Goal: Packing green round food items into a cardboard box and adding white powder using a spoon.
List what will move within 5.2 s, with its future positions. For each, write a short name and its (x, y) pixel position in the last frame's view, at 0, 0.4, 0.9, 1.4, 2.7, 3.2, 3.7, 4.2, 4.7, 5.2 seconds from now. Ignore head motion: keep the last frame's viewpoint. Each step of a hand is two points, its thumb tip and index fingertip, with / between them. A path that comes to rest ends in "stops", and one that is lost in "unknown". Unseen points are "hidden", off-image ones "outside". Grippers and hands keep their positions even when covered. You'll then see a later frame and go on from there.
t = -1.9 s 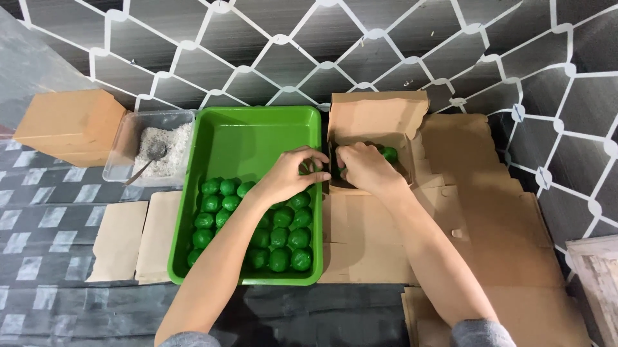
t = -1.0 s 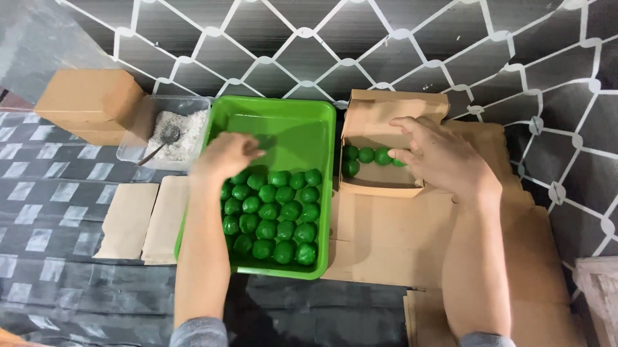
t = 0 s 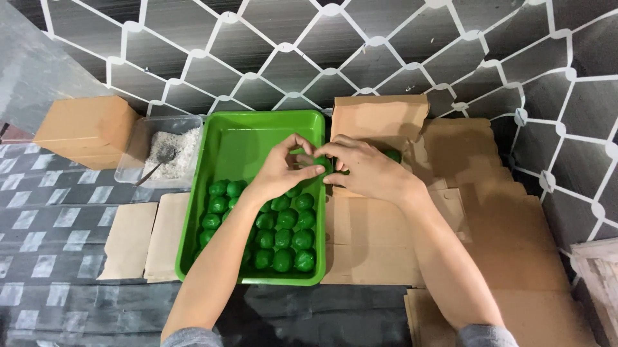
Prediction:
green round food ball: (323, 165) (356, 146) (365, 175) (362, 176) (356, 172) stops
green round food ball: (292, 188) (292, 188) (292, 188) (292, 188) (292, 188) (292, 188) (296, 187) (326, 166) (374, 153) (374, 173)
left hand: (322, 172)/(312, 155) (333, 175)/(330, 162) (334, 179)/(333, 167) (335, 180)/(333, 167) (334, 182)/(332, 150) (287, 167)/(282, 166) (298, 200)/(293, 182) (328, 178)/(324, 159) (339, 179)/(338, 165) (339, 180)/(338, 166)
right hand: (328, 182)/(320, 157) (361, 161)/(343, 135) (369, 180)/(366, 171) (371, 179)/(362, 170) (368, 173)/(370, 168) (376, 164)/(375, 155) (377, 166)/(378, 145) (339, 186)/(321, 165) (377, 164)/(367, 151) (375, 180)/(373, 170)

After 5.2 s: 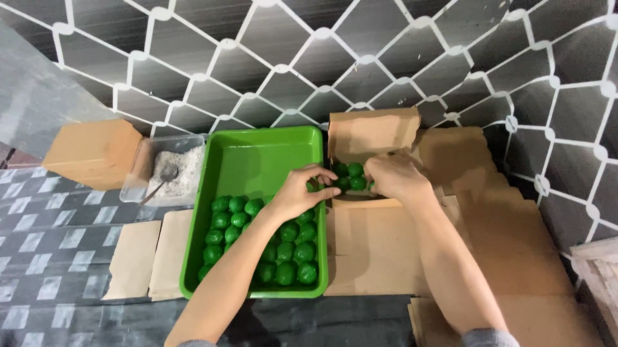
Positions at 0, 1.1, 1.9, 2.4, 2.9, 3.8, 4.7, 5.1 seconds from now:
green round food ball: (237, 204) (237, 204) hidden hidden (291, 172) (390, 175) hidden hidden
left hand: (338, 193)/(337, 179) (332, 182)/(333, 172) (235, 192)/(239, 189) (235, 202)/(250, 188) (299, 182)/(296, 167) (336, 187)/(335, 182) stops
right hand: (375, 191)/(372, 181) (389, 178)/(380, 178) (391, 169)/(386, 156) (388, 170)/(386, 159) (366, 175)/(355, 157) (402, 174)/(393, 172) (399, 177)/(392, 181) (396, 171)/(391, 180)

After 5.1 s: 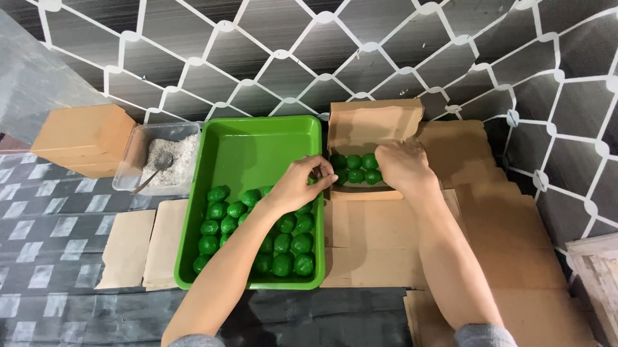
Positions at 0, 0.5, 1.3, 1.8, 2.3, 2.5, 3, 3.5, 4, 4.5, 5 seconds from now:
left hand: (333, 179)/(333, 174) (332, 180)/(333, 175) (334, 179)/(334, 174) (335, 175)/(334, 171) (410, 214)/(389, 189) (412, 216)/(390, 193) (407, 222)/(394, 188) (404, 227)/(394, 189) (414, 218)/(389, 188) (306, 156)/(297, 159) (145, 172)/(141, 180)
right hand: (396, 164)/(390, 172) (399, 165)/(392, 168) (392, 167)/(385, 175) (417, 137)/(418, 130) (393, 137)/(416, 126) (385, 149)/(402, 137) (391, 138)/(409, 139) (371, 133)/(393, 138) (389, 132)/(397, 148) (382, 131)/(398, 137) (395, 140)/(392, 136)

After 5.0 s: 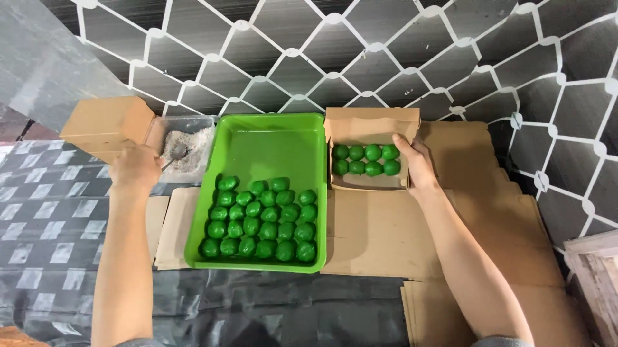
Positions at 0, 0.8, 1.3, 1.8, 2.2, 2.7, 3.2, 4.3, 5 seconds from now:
metal spoon: (171, 160) (176, 146) (179, 150) (172, 152) (167, 158) (167, 162) (162, 162) (250, 141) (317, 160)
left hand: (161, 160)/(156, 167) (171, 155)/(173, 154) (179, 154)/(179, 153) (166, 160)/(162, 158) (155, 174)/(155, 174) (157, 176)/(151, 179) (153, 176)/(155, 192) (238, 150)/(226, 173) (295, 163)/(282, 182)
right hand: (395, 134)/(394, 132) (388, 129)/(392, 139) (387, 129)/(396, 135) (384, 126)/(392, 139) (382, 128)/(392, 138) (384, 128)/(392, 139) (385, 129)/(390, 135) (388, 128)/(393, 138) (383, 129)/(389, 135)

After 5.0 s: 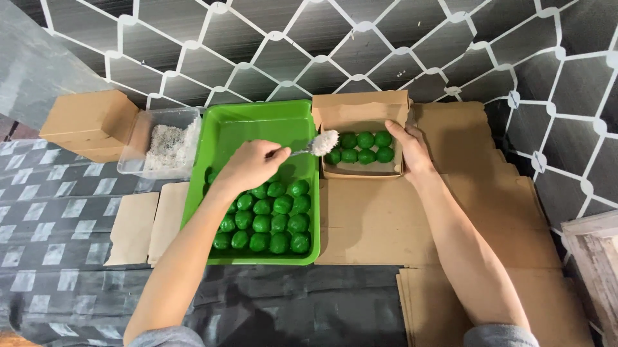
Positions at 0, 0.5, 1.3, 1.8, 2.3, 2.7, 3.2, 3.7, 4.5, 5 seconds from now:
metal spoon: (308, 150) (352, 163) (364, 170) (365, 166) (364, 164) (361, 169) (348, 170) (339, 169) (321, 166) (155, 142)
left hand: (286, 155)/(273, 175) (335, 160)/(320, 177) (345, 167)/(336, 175) (346, 165)/(338, 170) (343, 162)/(335, 167) (339, 166)/(331, 173) (325, 171)/(318, 175) (312, 170)/(307, 175) (296, 173)/(283, 193) (137, 165)/(140, 178)
right hand: (376, 115)/(383, 121) (382, 123)/(389, 128) (387, 123)/(393, 131) (382, 123)/(398, 127) (380, 123)/(384, 131) (379, 120)/(384, 128) (380, 121)/(387, 126) (379, 115)/(397, 121) (382, 116)/(386, 123) (382, 114)/(390, 118)

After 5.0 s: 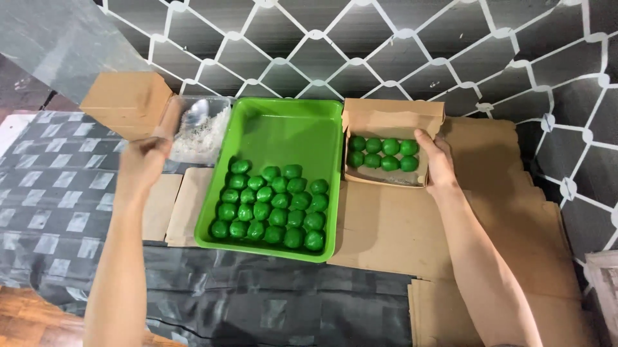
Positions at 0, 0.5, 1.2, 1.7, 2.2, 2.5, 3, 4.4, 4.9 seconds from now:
metal spoon: (186, 125) (187, 125) (190, 142) (195, 138) (194, 137) (188, 137) (186, 146) (183, 142) (180, 138)
left hand: (167, 146)/(168, 159) (167, 134)/(169, 135) (178, 144)/(173, 144) (189, 142)/(180, 143) (192, 142)/(184, 151) (170, 147)/(170, 161) (171, 156)/(168, 174) (166, 154)/(163, 174) (164, 151)/(158, 172)

